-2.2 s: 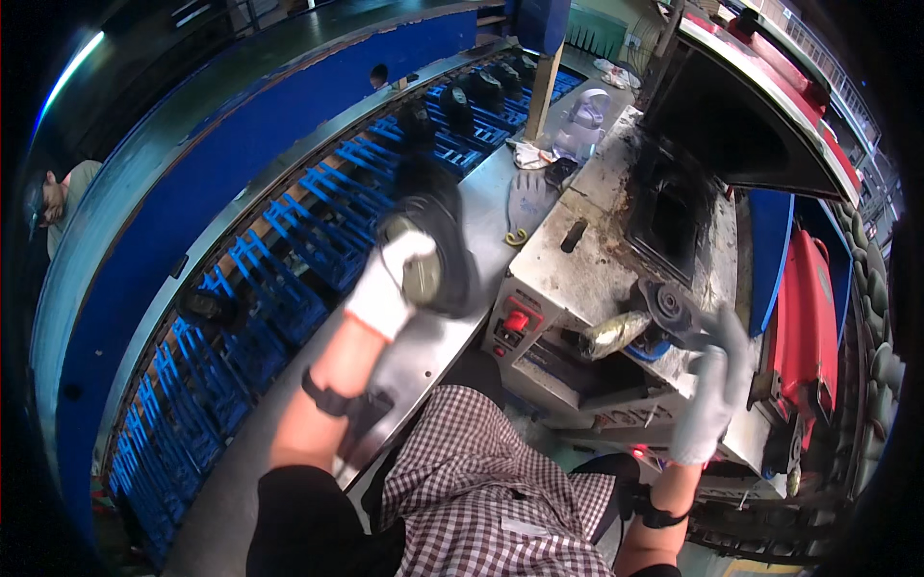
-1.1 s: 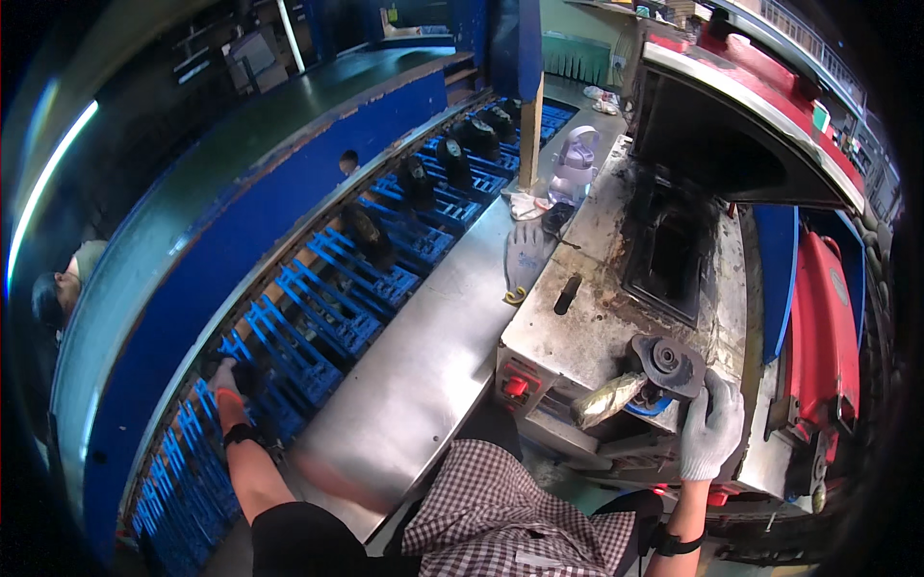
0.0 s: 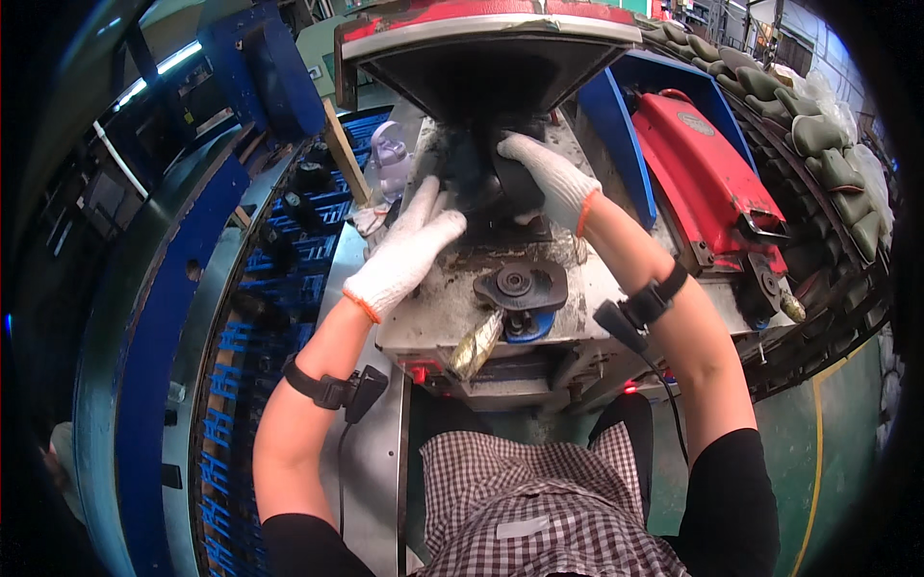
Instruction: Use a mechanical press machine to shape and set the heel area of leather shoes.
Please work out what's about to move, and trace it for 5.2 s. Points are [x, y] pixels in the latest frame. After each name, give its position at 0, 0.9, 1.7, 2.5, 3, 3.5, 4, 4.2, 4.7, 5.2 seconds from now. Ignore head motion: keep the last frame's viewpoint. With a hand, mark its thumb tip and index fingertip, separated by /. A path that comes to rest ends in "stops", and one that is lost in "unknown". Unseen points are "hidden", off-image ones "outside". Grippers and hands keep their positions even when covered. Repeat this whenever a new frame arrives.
black leather shoe on a last: [488, 176] [506, 159] hidden hidden hidden hidden hidden hidden hidden hidden
red press lid with black handle: [488, 50] [510, 54] [517, 169] [522, 163] [529, 164] [524, 164] stops
cam latch with tape-wrapped handle: [502, 306] [502, 306] [500, 302] [570, 304] stops
left hand: [458, 219]/[428, 182] outside [514, 219]/[494, 220] [526, 224]/[491, 217] [526, 206]/[492, 210] [511, 186]/[487, 198] stops
right hand: [502, 147]/[491, 149] [478, 185]/[504, 167] [444, 375]/[409, 368] [781, 276]/[782, 271] [779, 273]/[775, 283] stops

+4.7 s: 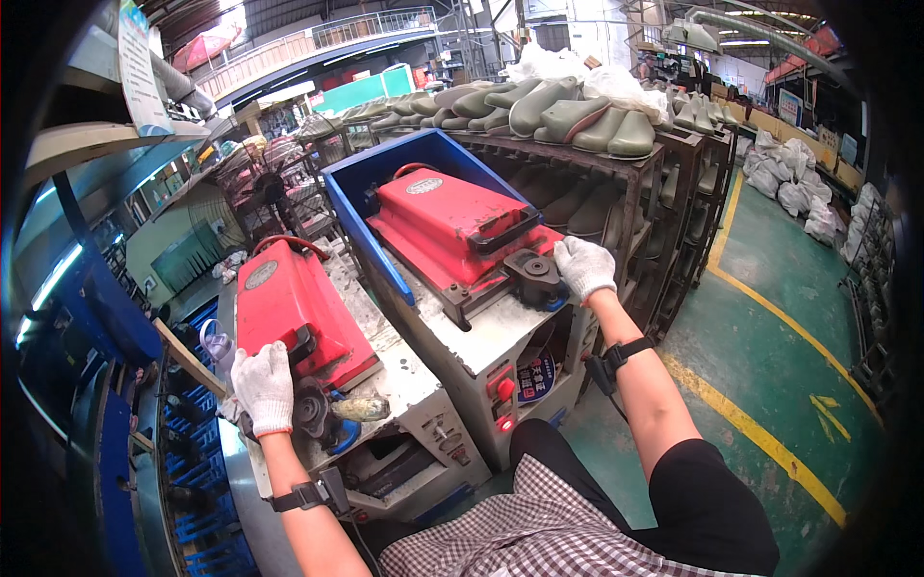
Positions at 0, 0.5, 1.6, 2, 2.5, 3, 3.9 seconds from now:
black leather shoe on a last: hidden hidden hidden [463, 229] [464, 232] [443, 282] [292, 465]
red press lid with black handle: [452, 224] [452, 224] [454, 225] [465, 135] [462, 103] [433, 129] [433, 129]
cam latch with tape-wrapped handle: [548, 268] [549, 267] [541, 279] [546, 288] stops
left hand: [275, 343]/[274, 358] [276, 343]/[274, 358] [485, 305]/[487, 267] [446, 187]/[446, 140] [425, 116]/[418, 78] [321, 293]/[329, 277] [290, 493]/[270, 465]

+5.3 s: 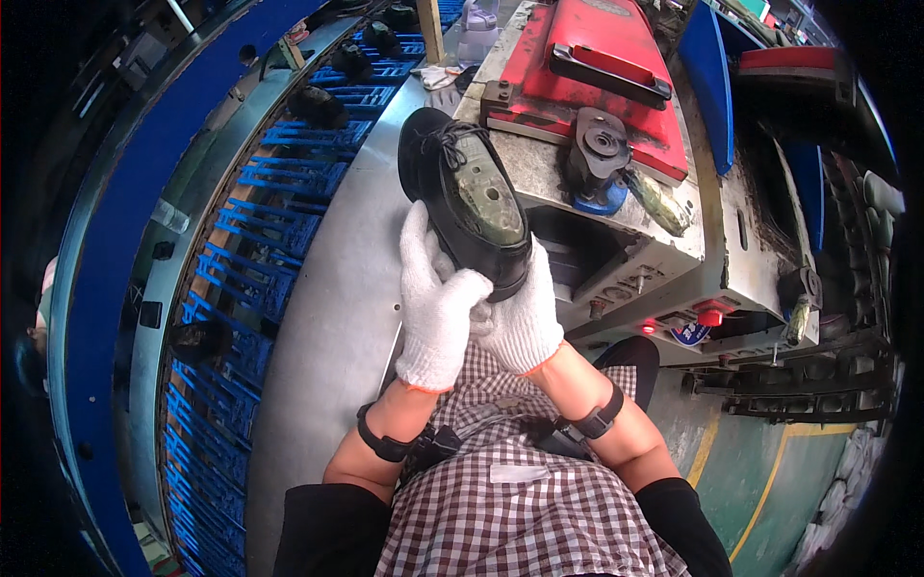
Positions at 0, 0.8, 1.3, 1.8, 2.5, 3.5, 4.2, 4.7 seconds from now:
black leather shoe on a last: [465, 199] [465, 234] [427, 282] [412, 290] [414, 285] [393, 284] [387, 282] [386, 281]
left hand: [477, 272]/[427, 204] [413, 186]/[453, 172] [391, 246]/[430, 234] [379, 263]/[420, 251] [402, 349]/[374, 305] [389, 364]/[361, 322] [368, 354]/[354, 321] [386, 361]/[357, 316]
right hand: [525, 228]/[463, 222] [525, 274]/[498, 257] [468, 307]/[465, 248] [446, 333]/[448, 271] [432, 305]/[456, 274] [408, 339]/[446, 280] [398, 337]/[438, 276] [401, 326]/[437, 266]

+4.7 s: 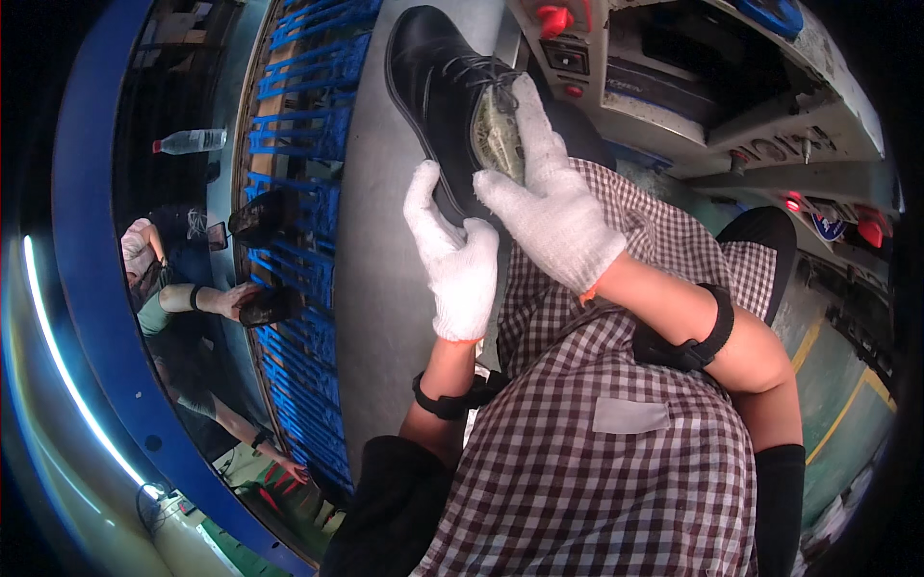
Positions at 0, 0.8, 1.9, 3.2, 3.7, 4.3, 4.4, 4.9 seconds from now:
black leather shoe on a last: [455, 115] [410, 103] [311, 2] hidden hidden hidden hidden hidden
black leather shoe on a last: [263, 216] [263, 216] [263, 216] outside hidden hidden hidden hidden
left hand: [473, 222]/[425, 168] [387, 150]/[418, 128] [282, 14]/[307, 26] [341, 22]/outside unknown
right hand: [484, 176]/[528, 85] [462, 223]/[427, 130] unknown

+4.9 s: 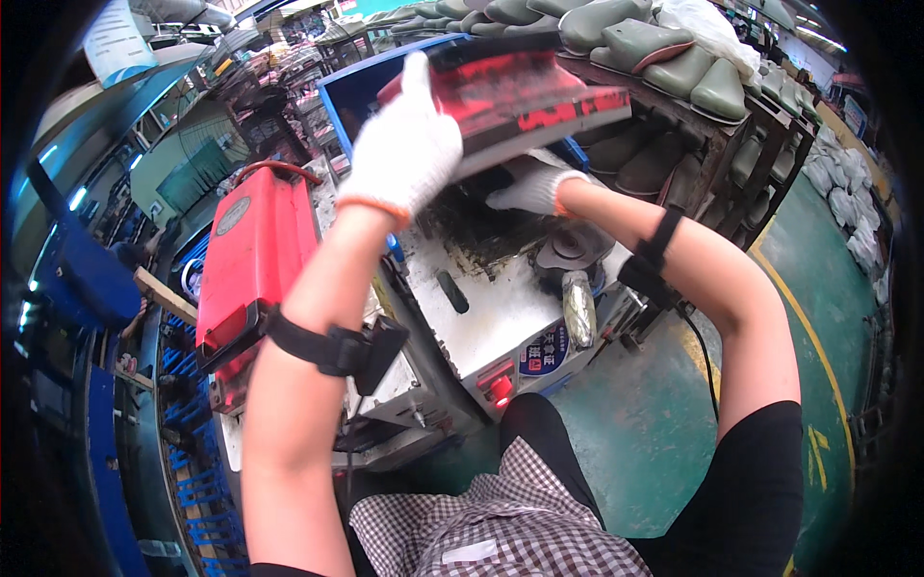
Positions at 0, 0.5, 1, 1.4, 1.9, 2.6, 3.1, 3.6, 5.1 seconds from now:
black leather shoe on a last: hidden hidden hidden hidden hidden [276, 269] [225, 350] [227, 474] [189, 469]
red press lid with black handle: [253, 260] [253, 260] [253, 260] [268, 262] [268, 259] [230, 124] [215, 150] stops
red press lid with black handle: [505, 101] [483, 156] [466, 148] [476, 143] stops
cam latch with tape-wrapped handle: [282, 403] [282, 403] [282, 403] [282, 405] [261, 431] stops
cam latch with tape-wrapped handle: [573, 274] [575, 262] [573, 249] [578, 262] stops
left hand: [434, 116]/[415, 62] [468, 244]/[444, 185] [449, 277]/[437, 230] [250, 350]/[243, 330] [244, 322]/[239, 293] [130, 229]/[82, 191] [174, 414]/[174, 384] [179, 529]/[170, 494] [180, 458]/[177, 479]
right hand: [489, 202]/[491, 153] [562, 342]/[560, 316] [598, 265]/[593, 244] [301, 407]/[290, 374] [270, 468]/[257, 436] [249, 304]/[264, 258] [221, 359]/[212, 325] [246, 502]/[242, 515] [354, 361]/[357, 315]

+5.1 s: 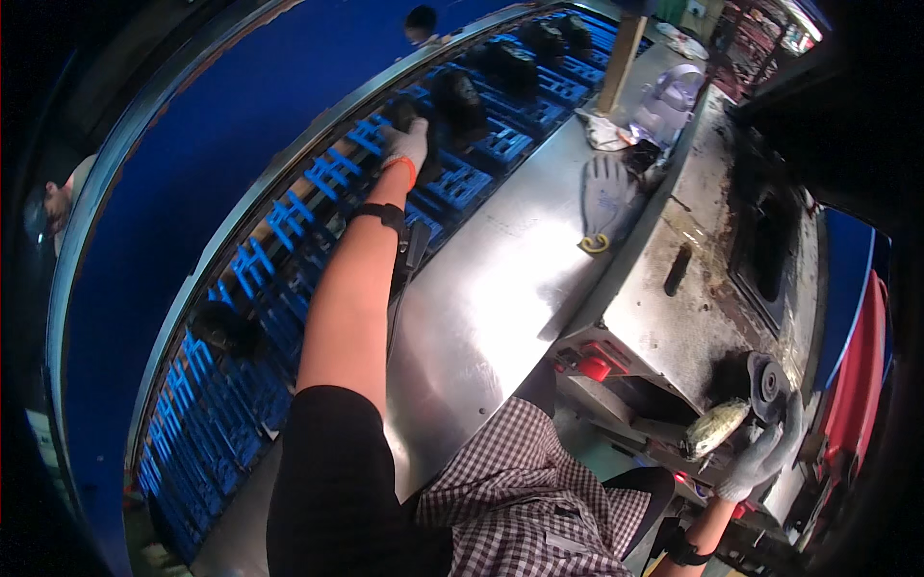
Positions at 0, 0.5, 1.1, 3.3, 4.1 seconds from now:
black leather shoe on a last: [225, 329] [231, 324] [688, 327] hidden hidden
red press lid with black handle: [845, 115] [845, 115] [845, 115] [814, 263] [848, 319]
cam latch with tape-wrapped handle: [746, 400] [746, 400] [746, 400] [769, 416] [781, 373]
cam latch with tape-wrapped handle: [809, 534] [809, 534] [809, 534] [809, 534] [804, 514]
left hand: [431, 121]/[386, 124] [227, 301]/[202, 322] [514, 271]/[567, 245] [807, 341]/[798, 311] [822, 480]/[849, 459]
right hand: [779, 429]/[798, 400] [786, 412]/[803, 386] [730, 430]/[732, 301] [779, 484]/[772, 455] [810, 521]/[816, 512]

